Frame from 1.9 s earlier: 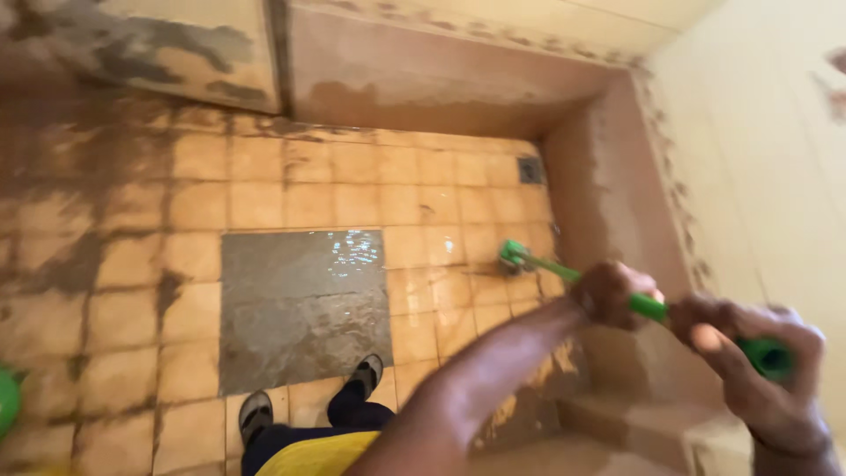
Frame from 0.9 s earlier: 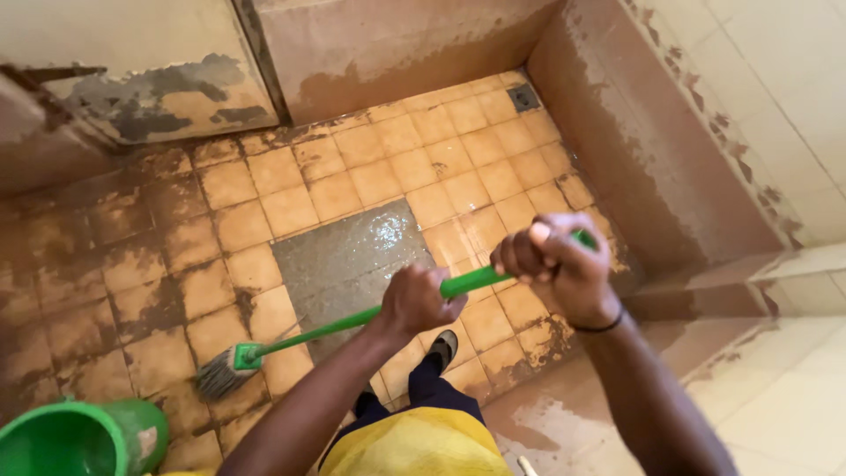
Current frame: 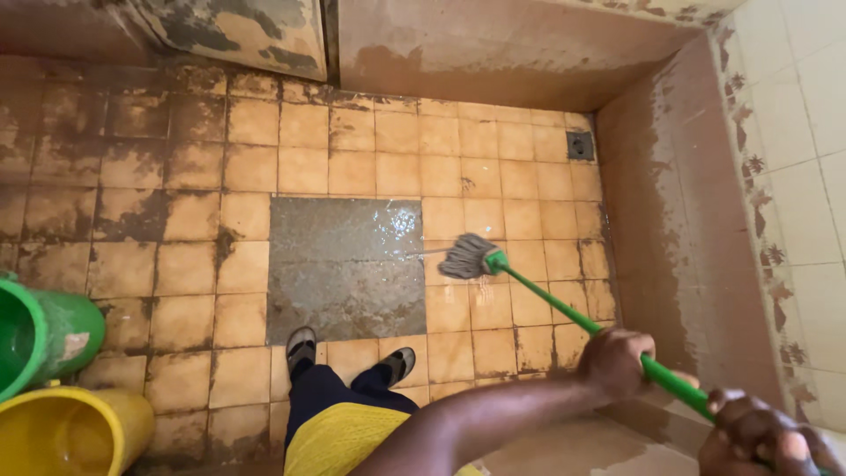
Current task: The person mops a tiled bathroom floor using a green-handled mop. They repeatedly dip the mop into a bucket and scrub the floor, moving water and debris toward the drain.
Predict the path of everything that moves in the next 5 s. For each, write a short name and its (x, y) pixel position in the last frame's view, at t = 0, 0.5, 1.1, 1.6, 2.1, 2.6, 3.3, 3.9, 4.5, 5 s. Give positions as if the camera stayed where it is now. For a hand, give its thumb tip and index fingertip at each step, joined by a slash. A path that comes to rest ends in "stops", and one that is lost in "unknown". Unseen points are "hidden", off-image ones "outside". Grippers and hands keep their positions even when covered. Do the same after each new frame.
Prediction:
green-handled string mop: (582, 321) (561, 226) (389, 107) (381, 96) (446, 96) (461, 75) (409, 30) (402, 16) (408, 9) outside
left hand: (683, 389)/(632, 376) (692, 244)/(643, 258) (506, 128)/(464, 121) (453, 107)/(444, 106) (497, 100)/(486, 105) (503, 92)/(492, 85) (454, 69)/(452, 53) (458, 78)/(465, 65) (470, 42)/(475, 18) outside
right hand: (788, 442)/(763, 461) outside/(805, 305) outside/(558, 14) (432, 53)/(459, 33) (500, 17)/(485, 39) (479, 13)/(474, 17) outside outside outside outside

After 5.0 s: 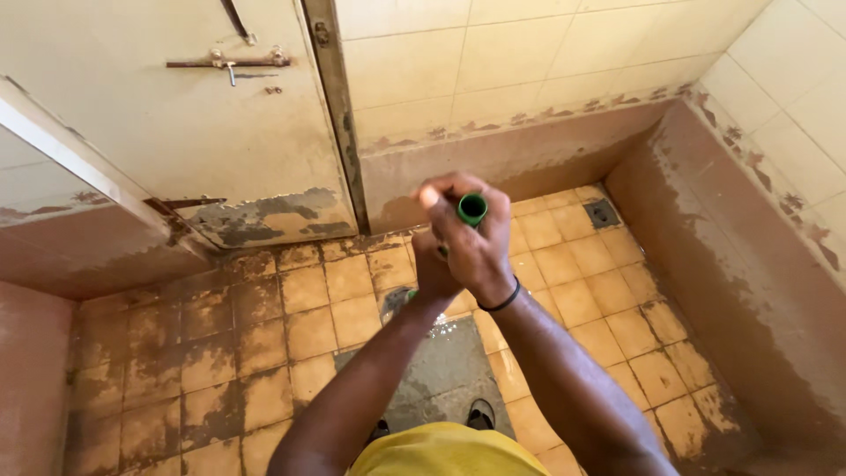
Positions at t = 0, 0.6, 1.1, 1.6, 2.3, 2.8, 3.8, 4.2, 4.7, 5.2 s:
green-handled string mop: (439, 258) (469, 260) (492, 269) (502, 245) (503, 233) (456, 242) (443, 272) (454, 269) (422, 287) (428, 312)
left hand: (478, 232)/(474, 222) (507, 240)/(494, 224) (541, 238)/(523, 234) (523, 254)/(512, 257) (521, 259)/(510, 258) (479, 246)/(475, 250) (480, 187)/(468, 224) (504, 226)/(489, 235) (432, 231)/(435, 265) (469, 279)/(449, 291)
right hand: (429, 196)/(421, 200) (467, 179)/(458, 193) (539, 163)/(524, 169) (547, 177)/(529, 198) (562, 166)/(540, 188) (480, 178)/(466, 181) (425, 266)/(426, 251) (433, 263)/(431, 266) (406, 295)/(406, 279) (415, 317)/(407, 295)

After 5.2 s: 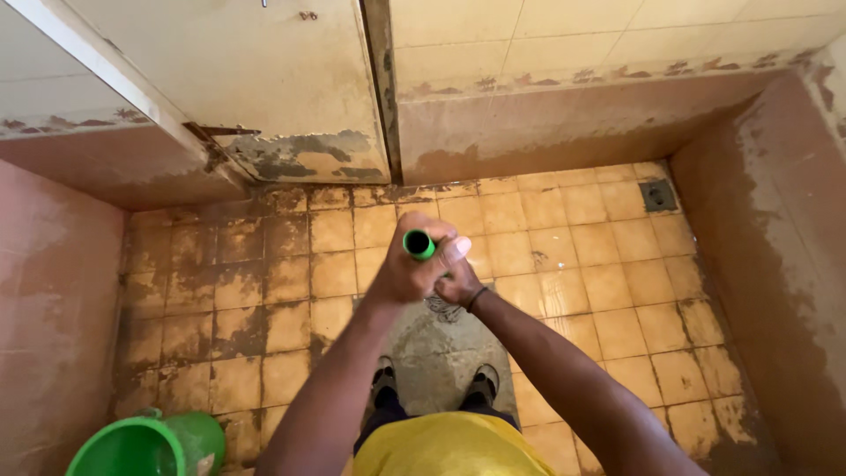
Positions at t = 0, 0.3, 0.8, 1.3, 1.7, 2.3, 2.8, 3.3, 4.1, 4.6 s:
green-handled string mop: (430, 271) (422, 274) (439, 267) (478, 262) (352, 223) (226, 231) (439, 277) (607, 246) (516, 216) (339, 255)
left hand: (470, 245)/(448, 254) (452, 238)/(444, 260) (458, 227)/(448, 264) (525, 240)/(494, 264) (360, 172)/(338, 236) (203, 185)/(197, 220) (550, 255)/(533, 261) (726, 233)/(694, 247) (602, 207)/(561, 251) (427, 218)/(397, 240)
right hand: (422, 272)/(417, 249) (415, 276)/(419, 268) (443, 263)/(446, 278) (456, 264)/(464, 243) (353, 269)/(347, 238) (231, 289)/(229, 276) (437, 300)/(439, 293) (584, 260)/(584, 255) (490, 224)/(491, 218) (402, 263)/(401, 255)

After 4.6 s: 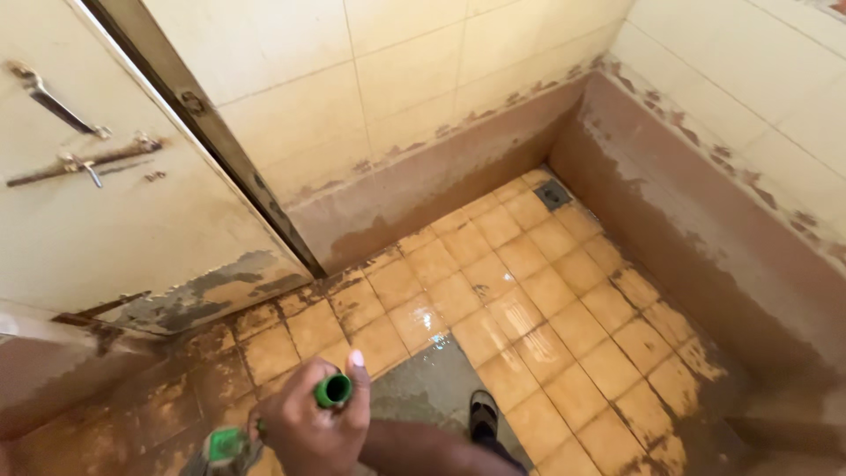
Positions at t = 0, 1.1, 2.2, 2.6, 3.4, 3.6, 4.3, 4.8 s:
green-handled string mop: (284, 416) (540, 225) (369, 347) (411, 357) (621, 295) (635, 306) outside outside
left hand: (356, 357)/(335, 393) (629, 229)/(616, 238) (482, 268)/(452, 307) (525, 307)/(505, 328) (669, 303)/(642, 328) (712, 325)/(679, 356) outside outside
right hand: (355, 381)/(351, 373) (532, 236)/(527, 235) (340, 358)/(338, 365) (395, 361)/(391, 365) (585, 292)/(587, 287) (591, 297)/(593, 288) outside outside

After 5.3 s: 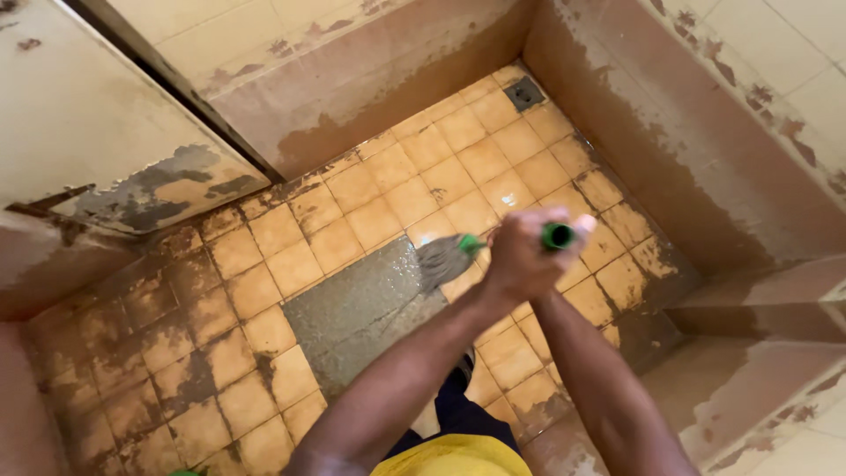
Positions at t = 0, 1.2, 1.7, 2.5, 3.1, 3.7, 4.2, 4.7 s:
green-handled string mop: (505, 241) (235, 444) (289, 467) (513, 283) (428, 381) (380, 395) (480, 322) (510, 246)
left hand: (586, 225)/(560, 245) outside (359, 406)/(340, 448) (541, 268)/(527, 305) outside (472, 326)/(429, 364) (539, 279)/(507, 300) (530, 234)/(508, 252)
right hand: (508, 234)/(502, 234) (243, 420)/(243, 414) (307, 431)/(299, 449) (504, 276)/(498, 270) (440, 317)/(428, 318) (353, 386)/(343, 391) (430, 364)/(408, 323) (513, 247)/(504, 243)

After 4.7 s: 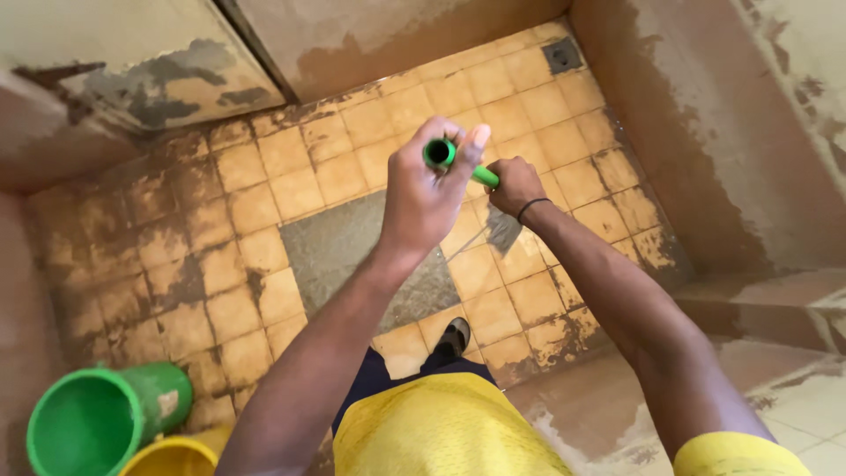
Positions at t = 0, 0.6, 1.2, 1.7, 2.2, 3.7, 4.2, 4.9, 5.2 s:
green-handled string mop: (484, 176) (309, 73) (293, 115) (493, 108) (548, 64) (415, 436) (536, 235) (536, 294) (469, 379)
left hand: (485, 134)/(465, 156) outside (360, 6)/(328, 31) (558, 24)/(521, 49) (612, 56)/(548, 69) outside/(435, 446) (575, 252)/(549, 216) (531, 366)/(516, 289) outside/(505, 419)
right hand: (495, 190)/(487, 184) (371, 119)/(356, 111) (280, 164)/(282, 154) (454, 133)/(462, 122) (572, 100)/(547, 108) (427, 424)/(416, 421) (533, 226)/(529, 227) (539, 278)/(530, 271) (495, 439)/(490, 422)

